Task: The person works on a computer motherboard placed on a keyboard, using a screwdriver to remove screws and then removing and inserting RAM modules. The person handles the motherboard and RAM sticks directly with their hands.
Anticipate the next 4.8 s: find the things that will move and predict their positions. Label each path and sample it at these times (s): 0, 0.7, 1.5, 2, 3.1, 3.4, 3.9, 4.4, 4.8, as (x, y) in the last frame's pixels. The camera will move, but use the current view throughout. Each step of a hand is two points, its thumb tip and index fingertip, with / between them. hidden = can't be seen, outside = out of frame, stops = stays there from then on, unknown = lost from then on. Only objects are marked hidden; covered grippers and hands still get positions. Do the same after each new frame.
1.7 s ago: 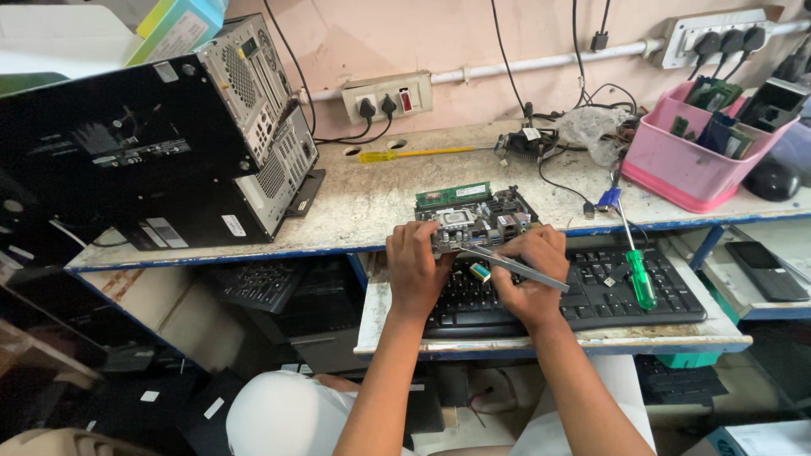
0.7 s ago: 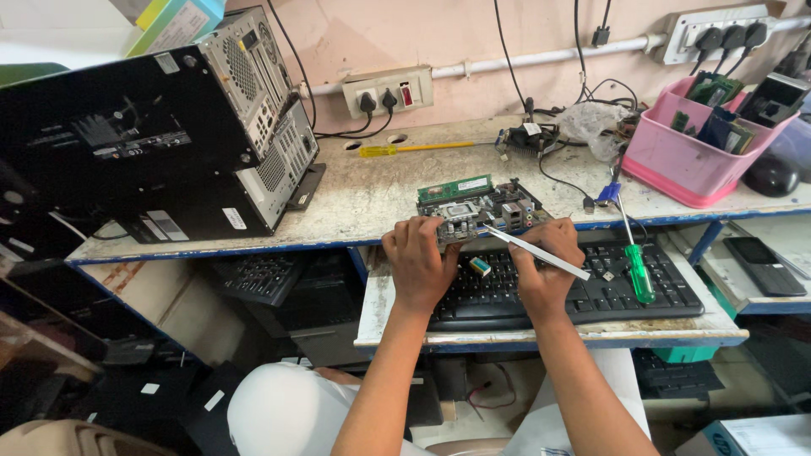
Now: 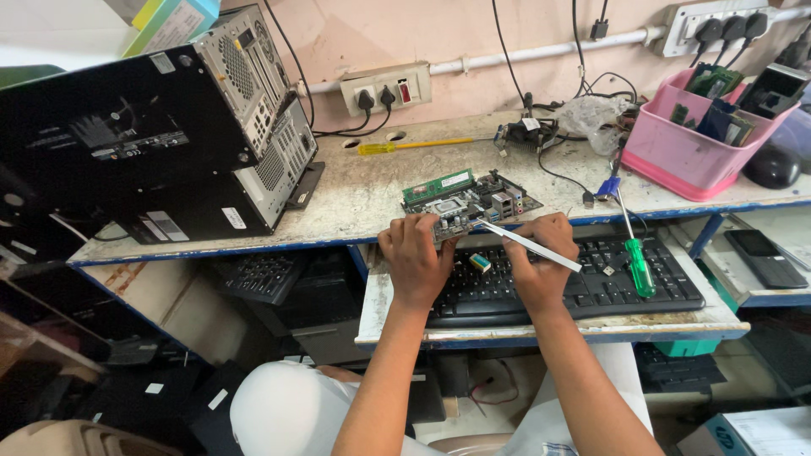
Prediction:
metal tweezers: (530, 244) (529, 249) (530, 220) (506, 206) (540, 207) (548, 210) stops
small blue and yellow component: (480, 262) (480, 262) (480, 262) (480, 262) (480, 262) (480, 262) (480, 262) (482, 250) (484, 240)
left hand: (460, 230)/(435, 217) (458, 233)/(438, 218) (458, 233)/(442, 220) (463, 245)/(444, 220) (465, 250)/(445, 220) (451, 256)/(448, 223) (436, 228)/(428, 208) (438, 226)/(427, 205) (446, 233)/(446, 209)
right hand: (510, 239)/(513, 241) (488, 231)/(494, 225) (503, 224)/(499, 222) (503, 218)/(506, 232) (559, 214)/(559, 210) (579, 216)/(568, 201) (477, 277)/(490, 263) (470, 276)/(471, 265) (488, 250)/(486, 239)

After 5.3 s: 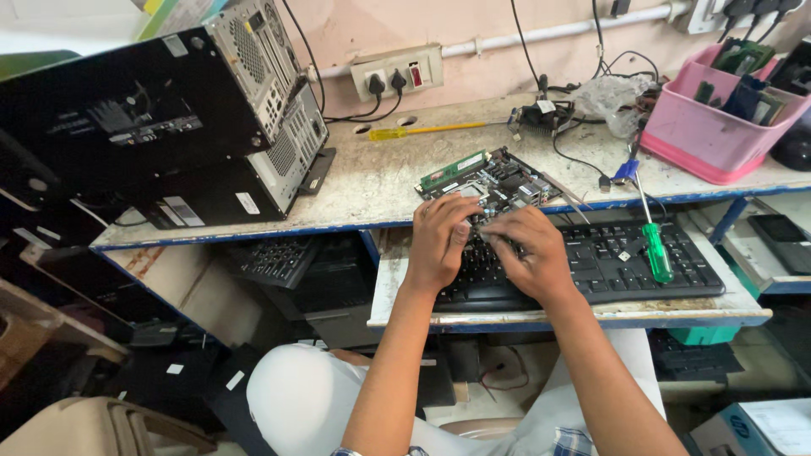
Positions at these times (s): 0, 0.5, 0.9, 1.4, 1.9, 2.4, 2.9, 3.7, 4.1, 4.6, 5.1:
small blue and yellow component: (480, 229) (479, 224) (480, 223) (478, 225) (478, 220) (477, 221) (490, 219) (505, 221) (507, 221) (499, 221) (507, 219)
left hand: (468, 222)/(481, 211) (470, 221)/(481, 210) (473, 222)/(482, 212) (481, 226)/(481, 211) (479, 226)/(482, 212) (471, 223)/(479, 210) (448, 211)/(447, 194) stops
right hand: (491, 236)/(487, 224) (488, 236)/(484, 223) (487, 240)/(485, 224) (490, 242)/(486, 228) (495, 235)/(488, 223) (494, 237)/(487, 223) (497, 233)/(488, 217) (500, 228)/(495, 211) stops

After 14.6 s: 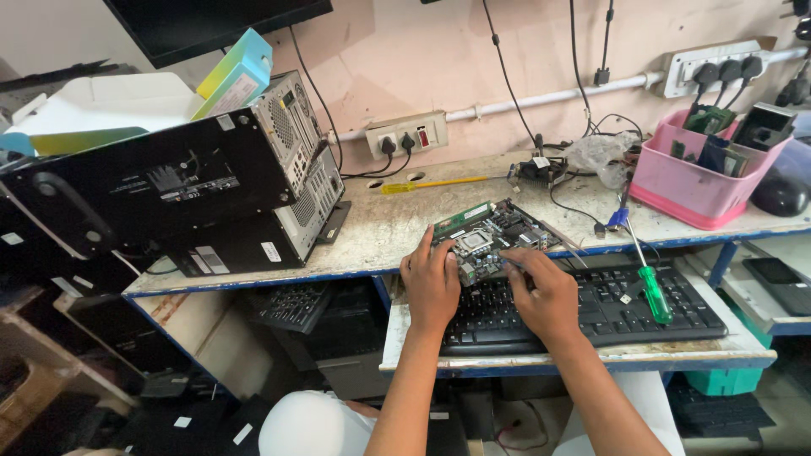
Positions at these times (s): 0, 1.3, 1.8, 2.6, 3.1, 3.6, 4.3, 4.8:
right hand: (507, 266)/(504, 251) (508, 267)/(505, 253) (507, 267)/(503, 253) (508, 267)/(503, 254) (507, 267)/(502, 254) (506, 269)/(501, 256) (495, 283)/(486, 274) (521, 264)/(517, 254)

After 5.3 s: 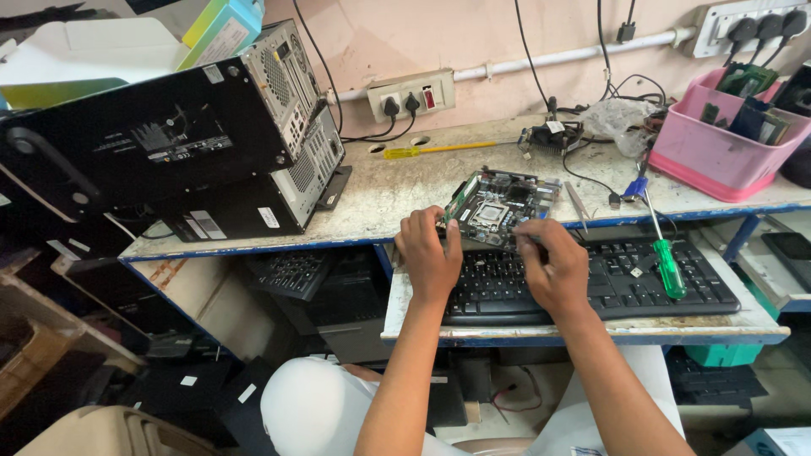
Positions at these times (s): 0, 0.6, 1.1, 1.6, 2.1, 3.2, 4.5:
black computer motherboard: (502, 210) (499, 210) (484, 206) (485, 211) (486, 211) (488, 209) (471, 206)
small blue and yellow component: hidden hidden hidden (517, 222) hidden hidden (508, 207)
green RAM stick: (461, 198) (458, 206) (455, 215) (490, 226) (495, 226) (492, 221) (500, 286)
left hand: (454, 223)/(443, 214) (463, 226)/(452, 214) (495, 244)/(480, 242) (508, 258)/(498, 227) (482, 233)/(466, 207) (460, 226)/(452, 220) (475, 228)/(438, 219)
right hand: (525, 237)/(523, 228) (510, 248)/(505, 236) (529, 230)/(525, 215) (532, 235)/(529, 216) (527, 236)/(521, 223) (533, 226)/(539, 216) (551, 283)/(544, 273)

